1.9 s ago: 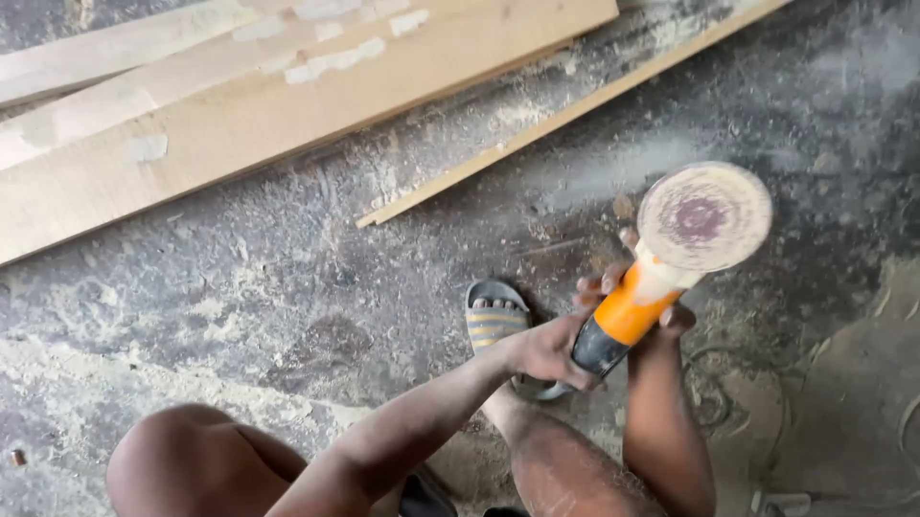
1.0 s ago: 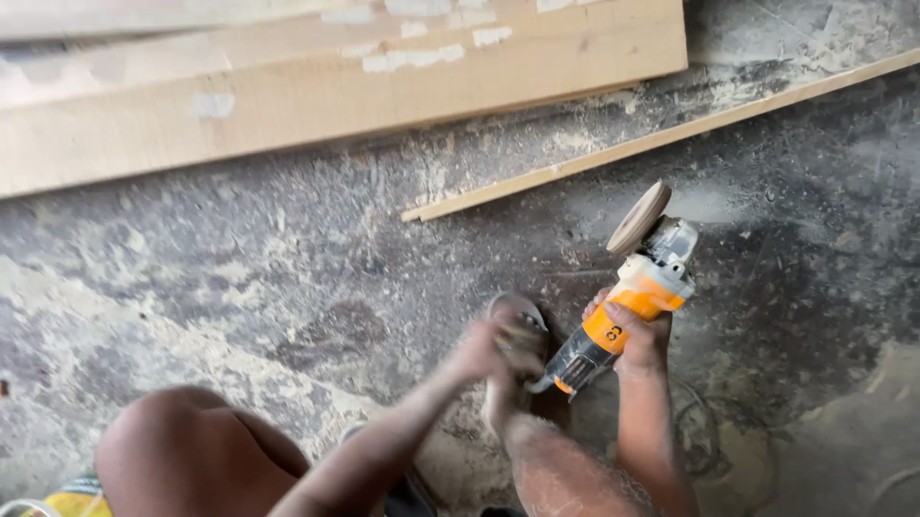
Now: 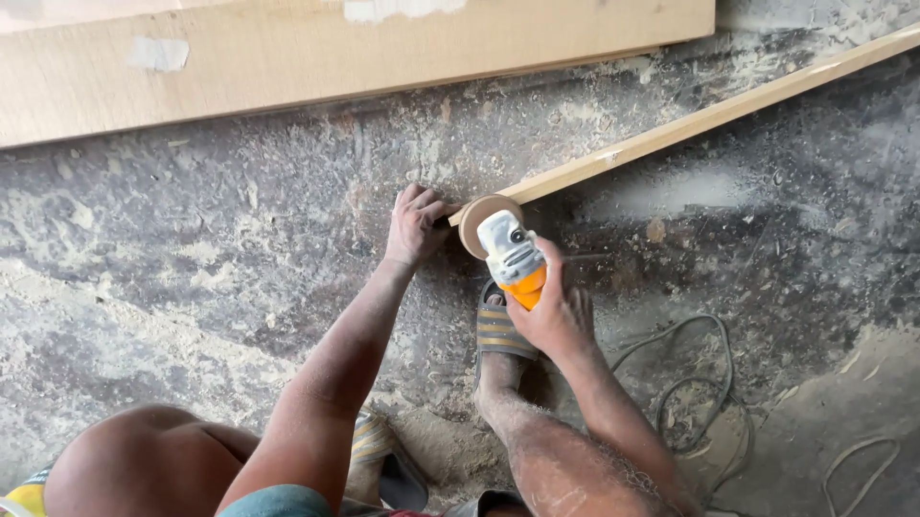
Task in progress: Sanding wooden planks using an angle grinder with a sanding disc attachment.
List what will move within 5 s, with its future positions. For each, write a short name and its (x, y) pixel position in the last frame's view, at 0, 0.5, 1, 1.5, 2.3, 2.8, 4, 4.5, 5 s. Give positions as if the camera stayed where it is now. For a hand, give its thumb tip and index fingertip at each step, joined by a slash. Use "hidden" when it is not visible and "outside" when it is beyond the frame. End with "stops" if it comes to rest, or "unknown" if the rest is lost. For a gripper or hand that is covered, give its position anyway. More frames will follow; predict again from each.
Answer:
orange angle grinder with sanding disc: (515, 261) (531, 250) (531, 254) (528, 249) (519, 259) (630, 224) (711, 272) (499, 255) (650, 214)
long narrow wooden plank: (681, 128) (676, 131) (685, 130) (683, 130) (685, 133) (660, 142) (623, 168) (583, 175) (597, 175)
left hand: (454, 220)/(458, 207) (458, 216)/(457, 208) (458, 217)/(456, 210) (462, 220)/(461, 210) (463, 216)/(460, 210) (473, 216)/(464, 207) (396, 248)/(389, 232) (411, 240)/(398, 221) (415, 238)/(402, 223)
right hand: (514, 297)/(538, 245) (526, 277)/(556, 228) (532, 282)/(557, 233) (531, 279)/(554, 231) (522, 292)/(544, 241) (617, 257)/(663, 207) (682, 276)/(761, 243) (503, 284)/(504, 240) (640, 246)/(680, 198)

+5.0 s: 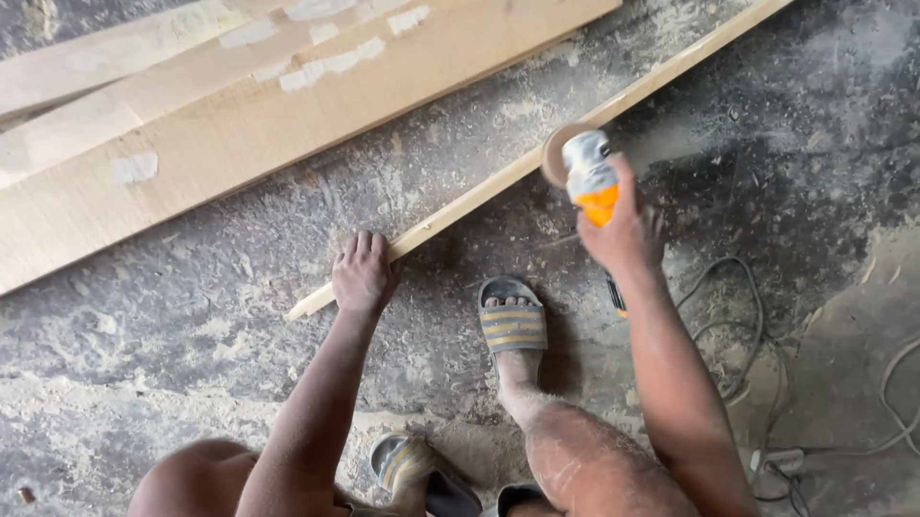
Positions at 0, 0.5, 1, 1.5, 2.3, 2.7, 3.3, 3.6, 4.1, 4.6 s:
orange angle grinder with sanding disc: (592, 182) (514, 224) (672, 171) (435, 276) (627, 154) (443, 252) (673, 131) (643, 224) (428, 273) (567, 213)
long narrow wooden plank: (535, 159) (527, 160) (510, 167) (502, 180) (481, 191) (476, 189) (463, 204) (448, 212) (361, 270) (373, 264)
left hand: (395, 262)/(378, 253) (394, 261)/(376, 252) (379, 256)/(368, 258) (347, 242)/(347, 257) (351, 238)/(350, 255) (347, 240)/(344, 245) (367, 233)/(358, 243) (344, 297)/(342, 276) (336, 243)/(333, 260) (348, 241)/(345, 259)
right hand: (593, 214)/(614, 160) (527, 250)/(520, 201) (657, 186)/(707, 122) (453, 306)/(427, 275) (616, 180)/(646, 120) (468, 282)/(438, 240) (669, 157)/(695, 91) (618, 236)/(677, 189) (445, 301)/(420, 269) (571, 247)/(581, 200)

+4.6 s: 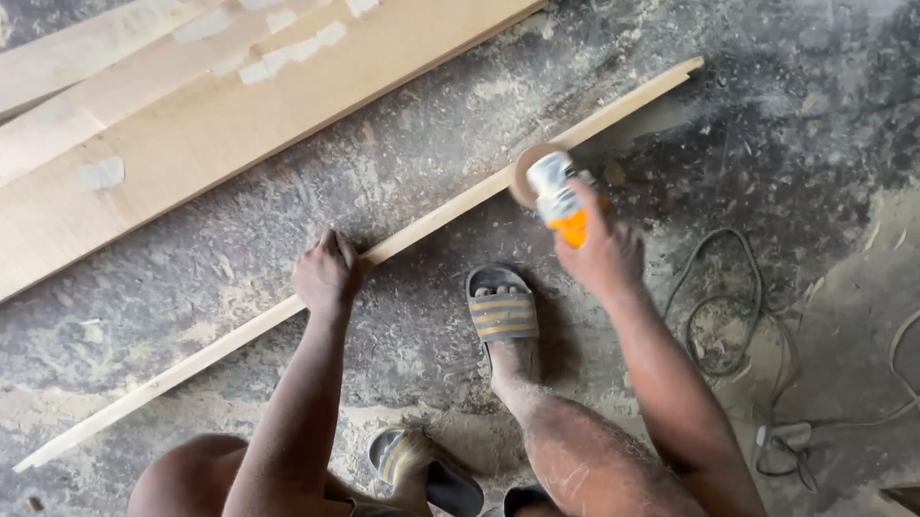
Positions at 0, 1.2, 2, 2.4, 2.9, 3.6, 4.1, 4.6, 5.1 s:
orange angle grinder with sanding disc: (561, 198) (661, 143) (689, 127) (709, 103) (480, 253) (658, 251) (650, 281) (575, 270) (511, 260)
long narrow wooden plank: (368, 260) (378, 252) (417, 227) (412, 232) (391, 240) (539, 158) (613, 140) (667, 124) (655, 130)
left hand: (341, 239)/(340, 256) (342, 237)/(340, 254) (338, 235)/(343, 257) (339, 233)/(346, 256) (347, 229)/(344, 235) (521, 206)/(520, 162) (351, 282)/(330, 255) (477, 235)/(471, 217) (462, 234)/(464, 226)
right hand: (567, 233)/(574, 184) (653, 181)/(683, 124) (688, 167)/(718, 105) (706, 145)/(738, 71) (499, 279)/(484, 241) (632, 261)/(703, 215) (626, 286)/(663, 255) (556, 297)/(600, 242) (517, 291)/(526, 243)

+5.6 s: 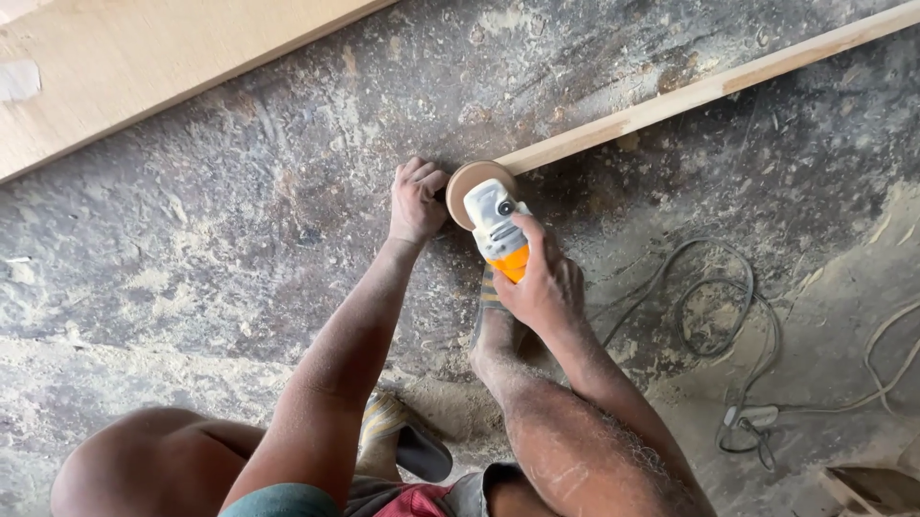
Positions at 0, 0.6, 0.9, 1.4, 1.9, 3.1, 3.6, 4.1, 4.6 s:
orange angle grinder with sanding disc: (497, 228) (522, 224) (557, 214) (663, 188) (551, 204) (457, 222) (528, 195) (539, 191) (572, 192)
long narrow wooden plank: (683, 99) (688, 101) (661, 114) (618, 129) (628, 126) (571, 124) (578, 126) (580, 130) (528, 147)
left hand: (455, 186)/(452, 185) (463, 191)/(461, 179) (464, 188)/(463, 181) (471, 187)/(463, 180) (474, 188)/(463, 179) (343, 167)/(334, 185) stops
right hand: (500, 268)/(517, 216) (520, 257)/(542, 208) (551, 249)/(578, 202) (639, 216)/(695, 169) (555, 239)/(575, 190) (466, 257)/(451, 214) (535, 230)/(540, 183) (536, 225)/(558, 173) (571, 227)/(586, 181)

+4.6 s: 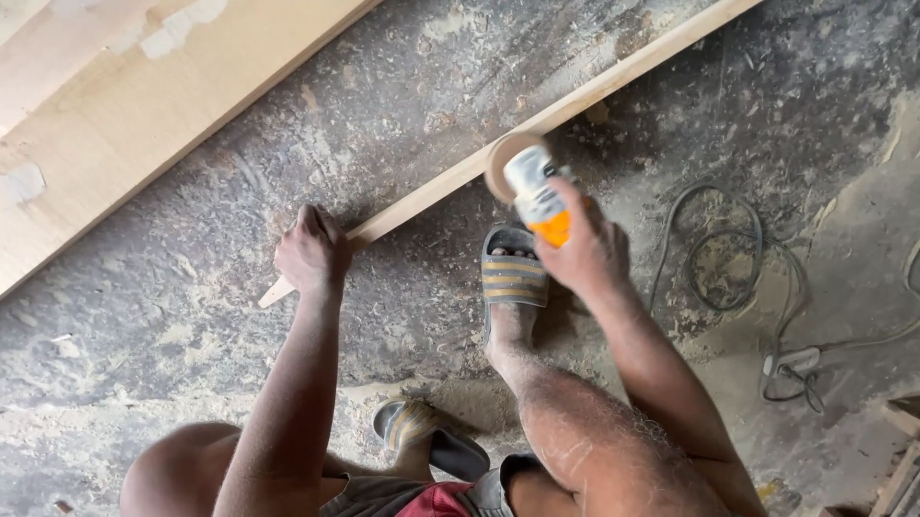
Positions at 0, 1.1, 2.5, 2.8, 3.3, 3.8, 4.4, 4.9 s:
orange angle grinder with sanding disc: (538, 194) (661, 140) (486, 218) (620, 139) (478, 204) (719, 95) (506, 226) (520, 201)
long narrow wooden plank: (496, 152) (495, 161) (423, 191) (417, 191) (410, 195) (411, 196) (339, 247) (318, 262)
left hand: (322, 211)/(321, 231) (315, 211)/(327, 237) (354, 192)/(350, 213) (355, 191)/(352, 213) (352, 190)/(347, 212) (357, 184)/(353, 216) (291, 238)/(289, 236) (347, 198)/(344, 220)
right hand: (545, 227)/(548, 181) (654, 180)/(685, 116) (499, 248)/(487, 199) (612, 178)/(644, 115) (494, 235)/(480, 187) (708, 132)/(750, 50) (521, 261)/(526, 212) (535, 234)/(529, 180)

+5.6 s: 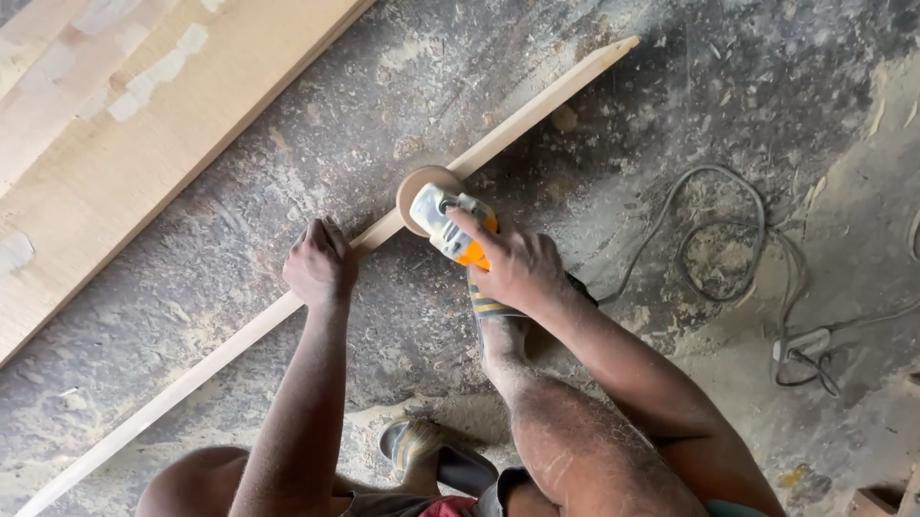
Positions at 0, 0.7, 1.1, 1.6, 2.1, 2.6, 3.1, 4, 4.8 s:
orange angle grinder with sanding disc: (453, 225) (673, 99) (551, 152) (609, 118) (441, 248) (704, 217) (625, 226) (469, 229) (549, 185)
long narrow wooden plank: (302, 293) (312, 286) (309, 289) (318, 277) (315, 270) (332, 267) (541, 97) (584, 86) (585, 90)
left hand: (327, 223)/(328, 243) (323, 223)/(334, 250) (320, 222)/(330, 250) (319, 220)/(328, 246) (261, 239)/(244, 227) (199, 375)/(188, 347) (410, 231)/(355, 201) (407, 233)/(322, 184) (409, 234)/(307, 186)
right hand: (476, 256)/(451, 206) (666, 139)/(702, 48) (566, 189)/(575, 130) (604, 161)/(643, 79) (459, 278)/(467, 206) (692, 230)/(716, 200) (595, 249)/(644, 199) (481, 268)/(490, 205) (550, 229)/(576, 165)

